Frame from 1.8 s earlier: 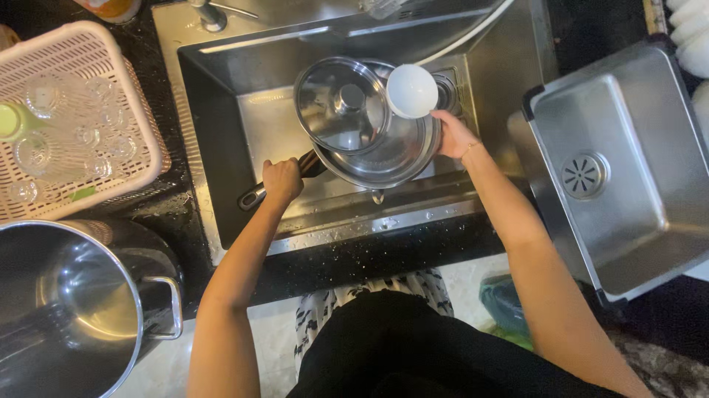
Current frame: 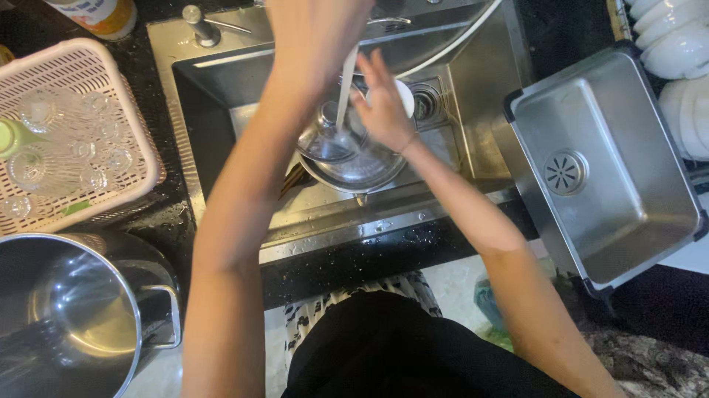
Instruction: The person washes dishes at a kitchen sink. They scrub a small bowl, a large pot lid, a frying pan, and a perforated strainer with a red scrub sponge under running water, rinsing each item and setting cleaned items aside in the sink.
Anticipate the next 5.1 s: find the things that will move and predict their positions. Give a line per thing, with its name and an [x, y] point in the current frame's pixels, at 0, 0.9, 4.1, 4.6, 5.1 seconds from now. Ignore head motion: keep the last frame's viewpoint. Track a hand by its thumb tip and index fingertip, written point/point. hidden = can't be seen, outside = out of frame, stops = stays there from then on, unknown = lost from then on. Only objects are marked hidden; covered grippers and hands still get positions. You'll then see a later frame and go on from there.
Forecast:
right hand: [354, 92]/[362, 52] [391, 71]/[395, 80] unknown

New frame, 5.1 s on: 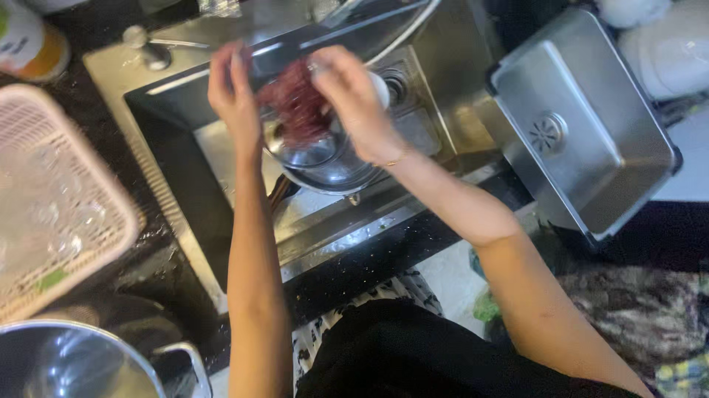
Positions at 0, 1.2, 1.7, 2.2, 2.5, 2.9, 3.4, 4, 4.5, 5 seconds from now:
small white bowl: [378, 91] [378, 91] [378, 91] [378, 91] [378, 91] [378, 91] [360, 97] [336, 126] [346, 140] [333, 138]
red scrub sponge: [297, 99] [239, 130] [237, 122] [238, 124] [285, 128] [370, 100] [417, 122] [418, 135] [336, 148] [331, 136]
left hand: [234, 59]/[237, 46] [200, 126]/[203, 98] [199, 121]/[199, 94] [190, 128]/[201, 92] [242, 121]/[269, 95] [337, 105]/[337, 96] [363, 105]/[344, 95] [339, 133]/[318, 112] [315, 130]/[327, 118] [310, 133]/[306, 116]

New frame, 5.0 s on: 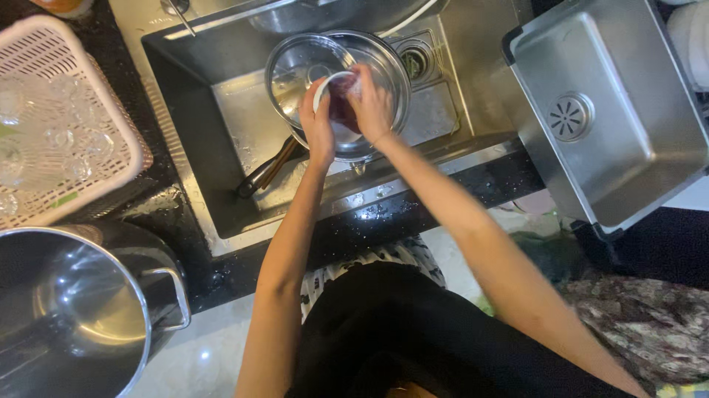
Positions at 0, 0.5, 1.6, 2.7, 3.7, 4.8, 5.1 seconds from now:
small white bowl: [341, 101] [346, 130] [341, 95] [333, 110] [341, 133] [329, 117] [328, 117]
red scrub sponge: [345, 103] [350, 117] [353, 98] [346, 119] [349, 115] [336, 101] [324, 124]
left hand: [324, 97]/[322, 80] [334, 119]/[341, 103] [335, 106]/[328, 73] [323, 113]/[320, 86] [339, 113]/[344, 96] [315, 99]/[323, 87] [313, 101]/[323, 97]
right hand: [347, 90]/[353, 66] [342, 116]/[331, 82] [347, 87]/[356, 65] [341, 111]/[344, 90] [349, 103]/[326, 69] [349, 142]/[329, 121] [331, 156]/[320, 132]

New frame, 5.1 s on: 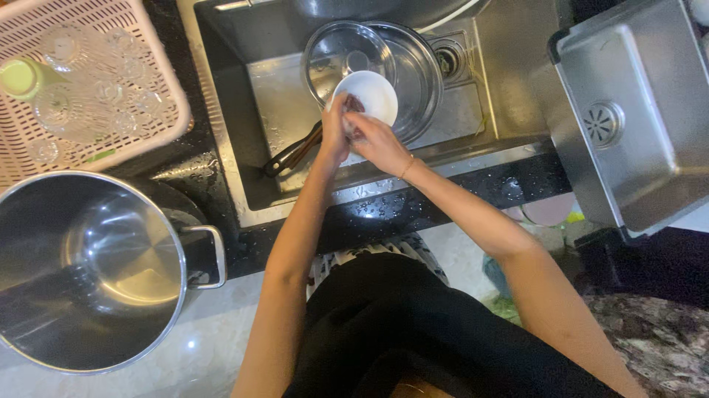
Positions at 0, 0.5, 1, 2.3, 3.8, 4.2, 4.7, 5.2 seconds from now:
small white bowl: [366, 102] [366, 107] [370, 118] [345, 106] [356, 117] [355, 124] [363, 119] [355, 101]
red scrub sponge: [354, 112] [368, 108] [360, 132] [368, 106] [363, 120] [358, 105] [360, 93] [364, 103]
left hand: [346, 88]/[355, 86] [346, 90]/[356, 89] [350, 89]/[366, 99] [317, 93]/[332, 87] [341, 112]/[345, 98] [343, 107]/[352, 99] [350, 98]/[356, 81] [346, 108]/[334, 84]
right hand: [357, 144]/[350, 119] [368, 136]/[358, 116] [365, 149]/[355, 123] [351, 115]/[351, 87] [358, 153]/[357, 136] [353, 141]/[342, 106] [354, 84]/[332, 59] [353, 101]/[360, 79]

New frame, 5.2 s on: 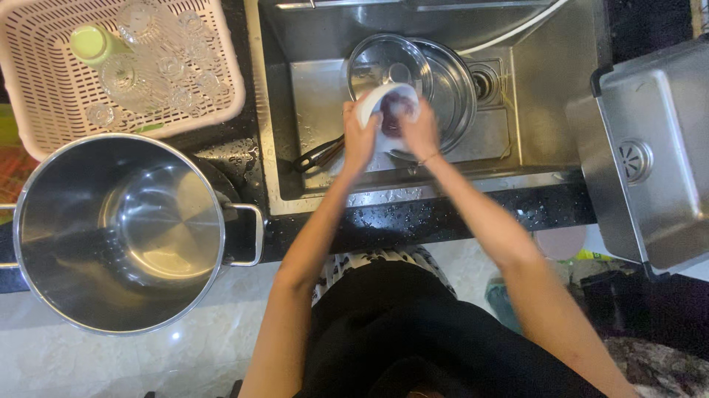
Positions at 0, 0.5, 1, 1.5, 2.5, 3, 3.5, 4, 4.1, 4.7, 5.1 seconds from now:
small white bowl: [389, 111] [389, 102] [370, 110] [379, 118] [386, 111] [389, 102] [375, 106] [366, 120] [352, 118] [315, 108] [316, 113]
glass pot lid: [390, 75] [390, 75] [390, 75] [390, 75] [390, 75] [390, 75] [390, 75] [390, 75] [390, 75] [388, 83] [401, 91]
red scrub sponge: [397, 114] [399, 105] [379, 116] [375, 124] [395, 116] [400, 109] [367, 115] [365, 138] [367, 128] [400, 79] [424, 84]
left hand: [380, 116]/[371, 92] [379, 111]/[377, 84] [351, 98]/[353, 85] [358, 106]/[362, 93] [373, 118]/[366, 92] [376, 107]/[365, 89] [351, 98]/[360, 93] [345, 109]/[352, 108] [332, 108]/[340, 107] [317, 120]/[305, 114] [314, 110]/[304, 123]
right hand: [387, 111]/[396, 90] [395, 93]/[400, 80] [383, 129]/[380, 112] [368, 154]/[369, 137] [389, 109]/[392, 98] [392, 103]/[397, 93] [368, 141]/[367, 104] [361, 154]/[359, 135] [359, 136]/[362, 122] [381, 87]/[395, 60] [404, 90]/[422, 72]

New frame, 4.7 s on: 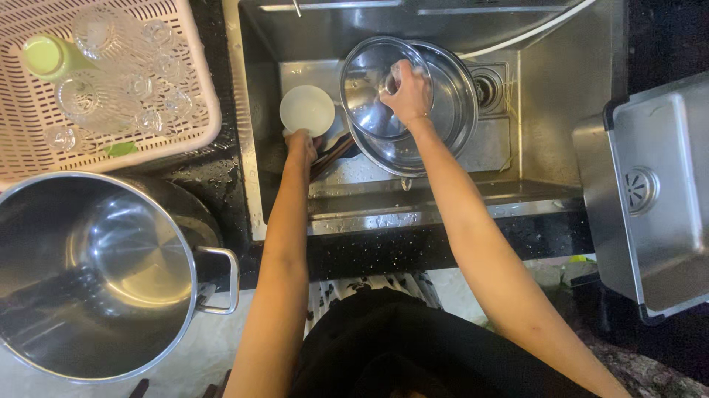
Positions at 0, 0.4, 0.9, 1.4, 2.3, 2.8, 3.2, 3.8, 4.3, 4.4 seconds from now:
glass pot lid: [385, 87] [399, 98] [386, 106] [395, 112] [383, 113] [394, 119] [371, 79] [384, 96] [376, 82] [379, 88]
red scrub sponge: [399, 82] [424, 90] [398, 102] [413, 63] [406, 62] [411, 66] [385, 138] [440, 115] [390, 130] [421, 123]
left hand: [310, 122]/[297, 113] [306, 111]/[296, 123] [348, 102]/[366, 99] [336, 104]/[362, 95] [342, 108]/[363, 108] [352, 102]/[362, 97] [336, 108]/[336, 96] [334, 106]/[358, 98] [326, 94]/[354, 88] [327, 102]/[353, 94]
right hand: [378, 90]/[394, 61] [402, 96]/[422, 77] [403, 118]/[401, 97] [404, 80]/[406, 57] [394, 55]/[405, 26] [396, 61]/[395, 39] [416, 106]/[397, 111] [446, 100]/[450, 82] [376, 144]/[378, 111] [405, 131]/[415, 97]

